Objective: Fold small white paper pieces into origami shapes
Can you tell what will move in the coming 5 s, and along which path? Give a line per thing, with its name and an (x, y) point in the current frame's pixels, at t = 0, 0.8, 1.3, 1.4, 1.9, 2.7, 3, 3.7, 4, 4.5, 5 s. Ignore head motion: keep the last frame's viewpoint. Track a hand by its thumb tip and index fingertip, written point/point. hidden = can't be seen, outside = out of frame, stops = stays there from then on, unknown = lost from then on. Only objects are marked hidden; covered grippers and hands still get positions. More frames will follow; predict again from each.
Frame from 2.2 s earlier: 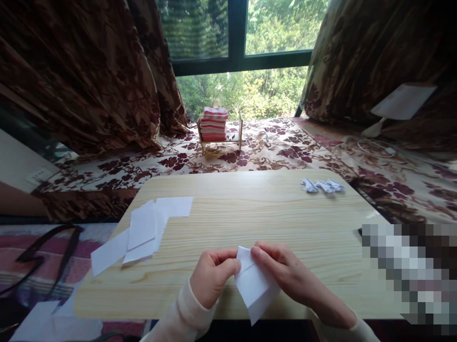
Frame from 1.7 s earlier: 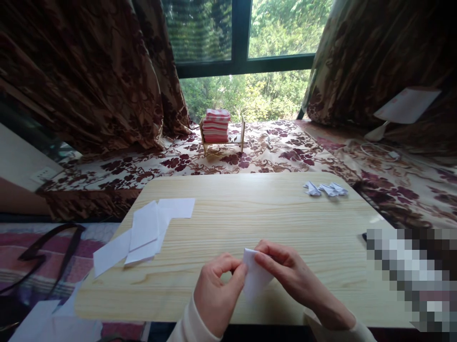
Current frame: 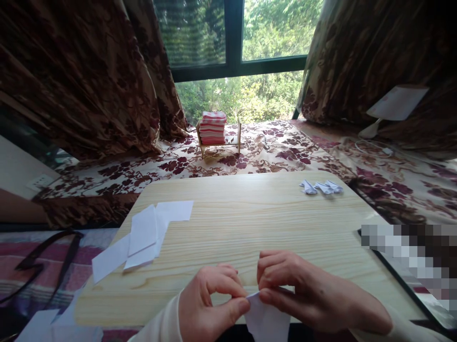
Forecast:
small white origami paper: (266, 318) (231, 248) (247, 272) (246, 272) (243, 273) (239, 275) (239, 276) (237, 276) (237, 276) (240, 276) (242, 276)
left hand: (251, 303)/(248, 325) (209, 259)/(210, 274) (234, 283)/(229, 306) (232, 283)/(225, 302) (234, 283)/(239, 271) (236, 285)/(241, 269) (237, 285)/(240, 268) (238, 284)/(241, 268) (238, 285)/(241, 270) (239, 284)/(243, 268) (241, 282)/(244, 269)
right hand: (260, 295)/(273, 319) (257, 268)/(248, 261) (251, 263)/(247, 260) (251, 265)/(250, 267) (249, 261)/(244, 260) (244, 277)/(238, 274) (244, 278)/(238, 275) (242, 282)/(238, 280) (243, 284)/(239, 281) (248, 288)/(237, 277) (251, 292)/(238, 279)

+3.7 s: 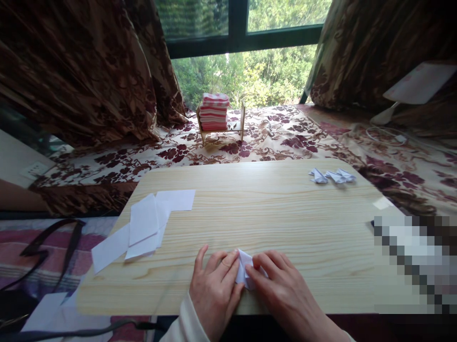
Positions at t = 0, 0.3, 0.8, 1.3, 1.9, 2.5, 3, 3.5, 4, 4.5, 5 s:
small white origami paper: (244, 269) (244, 269) (247, 269) (249, 269) (250, 272) (256, 275) (254, 275) (256, 273) (256, 275) (257, 276) (251, 280)
left hand: (245, 278)/(248, 261) (246, 279)/(247, 263) (246, 277)/(249, 261) (248, 276)/(251, 261) (249, 282)/(252, 261) (259, 294)/(253, 267) (245, 288)/(251, 274) (248, 288)/(253, 274) (248, 289)/(254, 272) (248, 287)/(254, 271) (243, 290)/(252, 277)
right hand: (250, 276)/(245, 273) (250, 278)/(245, 274) (256, 282)/(243, 269) (259, 285)/(245, 272) (266, 281)/(253, 262) (266, 280)/(252, 261) (266, 281)/(251, 261) (265, 254)/(263, 247) (263, 256)/(259, 253) (266, 258)/(270, 265) (252, 266)/(255, 276)

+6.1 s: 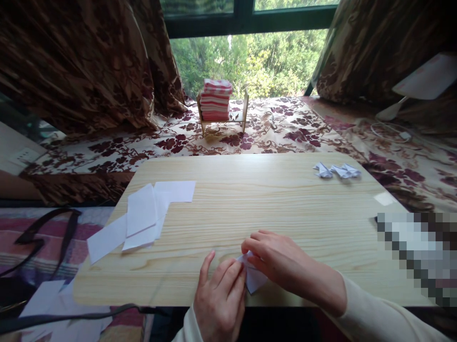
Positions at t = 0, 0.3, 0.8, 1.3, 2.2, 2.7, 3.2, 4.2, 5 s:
small white origami paper: (253, 274) (254, 275) (254, 276) (255, 276) (254, 272) (254, 272) (254, 272) (252, 264) (248, 265)
left hand: (243, 285)/(250, 272) (242, 285)/(250, 273) (243, 285)/(251, 273) (242, 286)/(251, 274) (243, 286)/(251, 273) (244, 287)/(253, 274) (245, 288)/(254, 273) (244, 291)/(254, 276) (231, 289)/(242, 271)
right hand: (251, 257)/(250, 260) (250, 254)/(252, 259) (248, 253)/(251, 260) (250, 252)/(246, 254) (264, 268)/(251, 264) (270, 278)/(250, 255) (287, 294)/(264, 269) (270, 273)/(255, 254) (269, 276)/(251, 256)

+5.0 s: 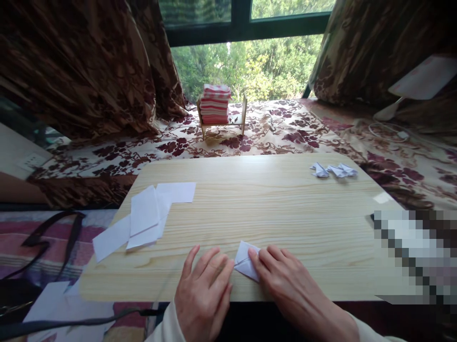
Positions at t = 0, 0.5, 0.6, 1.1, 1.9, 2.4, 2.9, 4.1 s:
small white origami paper: (246, 261) (248, 259) (249, 258) (247, 260) (248, 260) (250, 260) (250, 254) (253, 254)
left hand: (229, 283)/(240, 266) (239, 274)/(244, 258) (240, 275)/(244, 259) (242, 272)/(246, 256) (229, 273)/(238, 259) (237, 272)/(243, 271) (238, 271)/(248, 275) (239, 256)/(246, 242)
right hand: (266, 272)/(248, 253) (266, 264)/(258, 258) (264, 261)/(259, 259) (255, 256)/(245, 247) (268, 258)/(250, 249) (254, 258)/(248, 255) (255, 239)/(261, 253) (263, 244)/(253, 245)

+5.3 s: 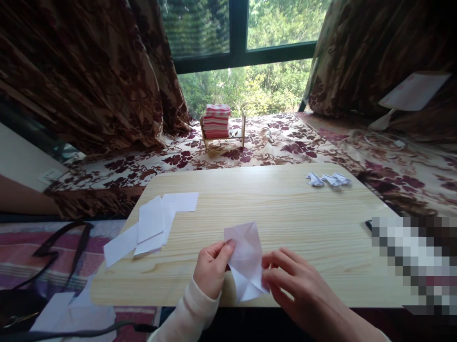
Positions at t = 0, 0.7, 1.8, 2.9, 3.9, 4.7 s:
small white origami paper: (246, 260) (257, 262) (260, 274) (252, 270) (252, 277) (254, 280)
left hand: (237, 243)/(239, 257) (250, 246)/(248, 262) (249, 252)/(252, 263) (239, 253)/(241, 255) (243, 256)/(247, 255) (245, 260)/(251, 254)
right hand: (272, 277)/(265, 292) (276, 287)/(259, 285) (269, 256)/(265, 258) (260, 253)/(263, 263) (258, 256)/(253, 260) (264, 270)/(256, 261)

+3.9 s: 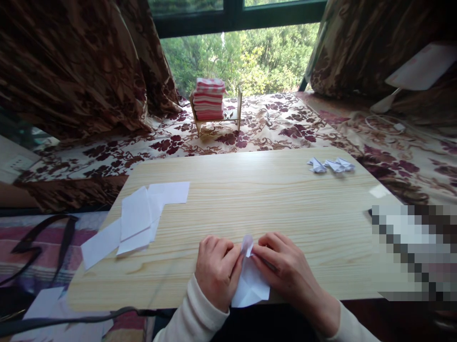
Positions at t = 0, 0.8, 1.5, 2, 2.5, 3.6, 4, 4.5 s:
small white origami paper: (250, 276) (252, 278) (258, 277) (264, 277) (264, 278) (259, 276) (254, 276) (254, 276)
left hand: (239, 253)/(244, 251) (242, 258)/(248, 250) (252, 288)/(256, 266) (262, 288)/(260, 261) (259, 285)/(259, 258) (244, 282)/(255, 262) (244, 260)/(251, 246) (243, 290)/(252, 265)
right hand: (256, 253)/(251, 256) (262, 266)/(253, 257) (266, 261)/(252, 257) (266, 251)/(252, 249) (249, 247)/(254, 253) (267, 268)/(254, 254) (267, 268)/(257, 259) (266, 268)/(258, 262)

